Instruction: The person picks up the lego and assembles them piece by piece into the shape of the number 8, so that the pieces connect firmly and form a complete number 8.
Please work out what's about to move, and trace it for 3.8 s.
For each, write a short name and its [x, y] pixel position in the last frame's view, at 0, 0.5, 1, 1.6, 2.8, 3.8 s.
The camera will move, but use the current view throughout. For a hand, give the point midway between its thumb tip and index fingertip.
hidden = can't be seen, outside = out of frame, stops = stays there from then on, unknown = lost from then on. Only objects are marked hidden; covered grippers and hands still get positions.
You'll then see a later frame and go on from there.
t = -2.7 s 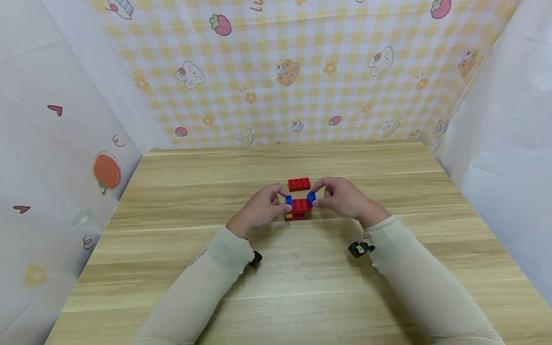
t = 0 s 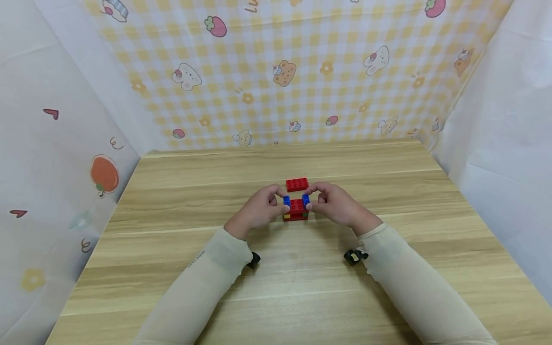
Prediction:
right hand: [303, 201] [302, 201] [303, 193] [307, 180] [303, 180] [300, 185]

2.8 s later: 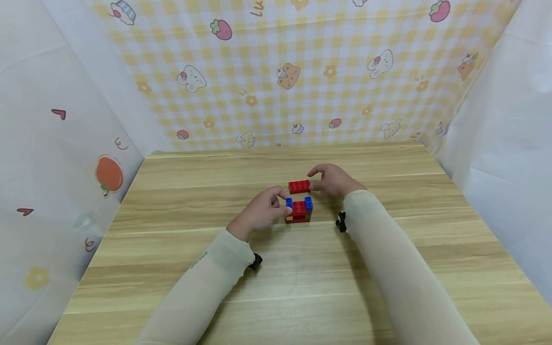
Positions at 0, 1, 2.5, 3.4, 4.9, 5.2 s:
long red lego brick: [299, 187] [299, 186] [303, 182] [299, 193] [299, 198] [299, 199]
right hand: [306, 182] [303, 186] [307, 183] [305, 195] [305, 201] [305, 201]

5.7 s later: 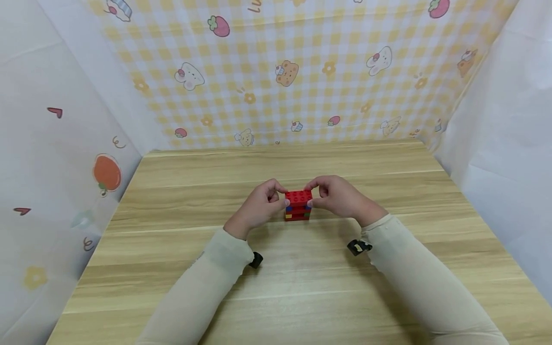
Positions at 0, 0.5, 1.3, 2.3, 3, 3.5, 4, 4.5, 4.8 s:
multicolored lego assembly: [298, 213] [298, 213] [298, 213] [297, 211] [297, 207] [297, 204] [297, 202] stops
small blue lego brick: [308, 208] [308, 208] [308, 208] [308, 204] [308, 200] [308, 196] [307, 194] stops
long red lego brick: [298, 197] [298, 197] [299, 197] [298, 193] [298, 191] [297, 186] [297, 184] [297, 181] [296, 179]
left hand: [286, 197] [286, 197] [286, 198] [286, 193] [286, 191] [285, 185] stops
right hand: [303, 198] [306, 197] [306, 198] [306, 193] [305, 189] [304, 186] [302, 188] [302, 185] [301, 183]

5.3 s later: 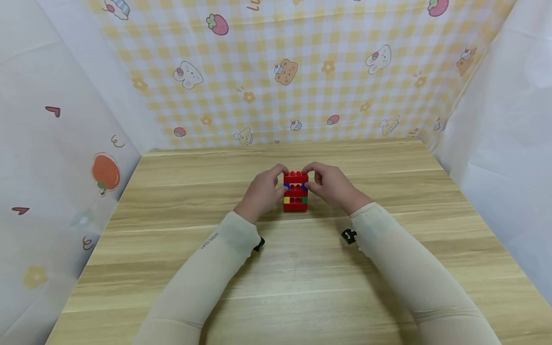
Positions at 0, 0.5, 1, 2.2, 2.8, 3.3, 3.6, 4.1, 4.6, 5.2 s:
long red lego brick: [296, 177] [295, 177] [295, 181] [295, 183] [293, 189] [294, 190] [294, 189] [293, 187] [294, 186] hidden
left hand: [286, 181] [285, 181] [284, 183] [286, 197] [286, 204] [285, 204] [285, 202] stops
right hand: [300, 179] [299, 185] [299, 193] [300, 195] [301, 203] [301, 203] [301, 201] stops

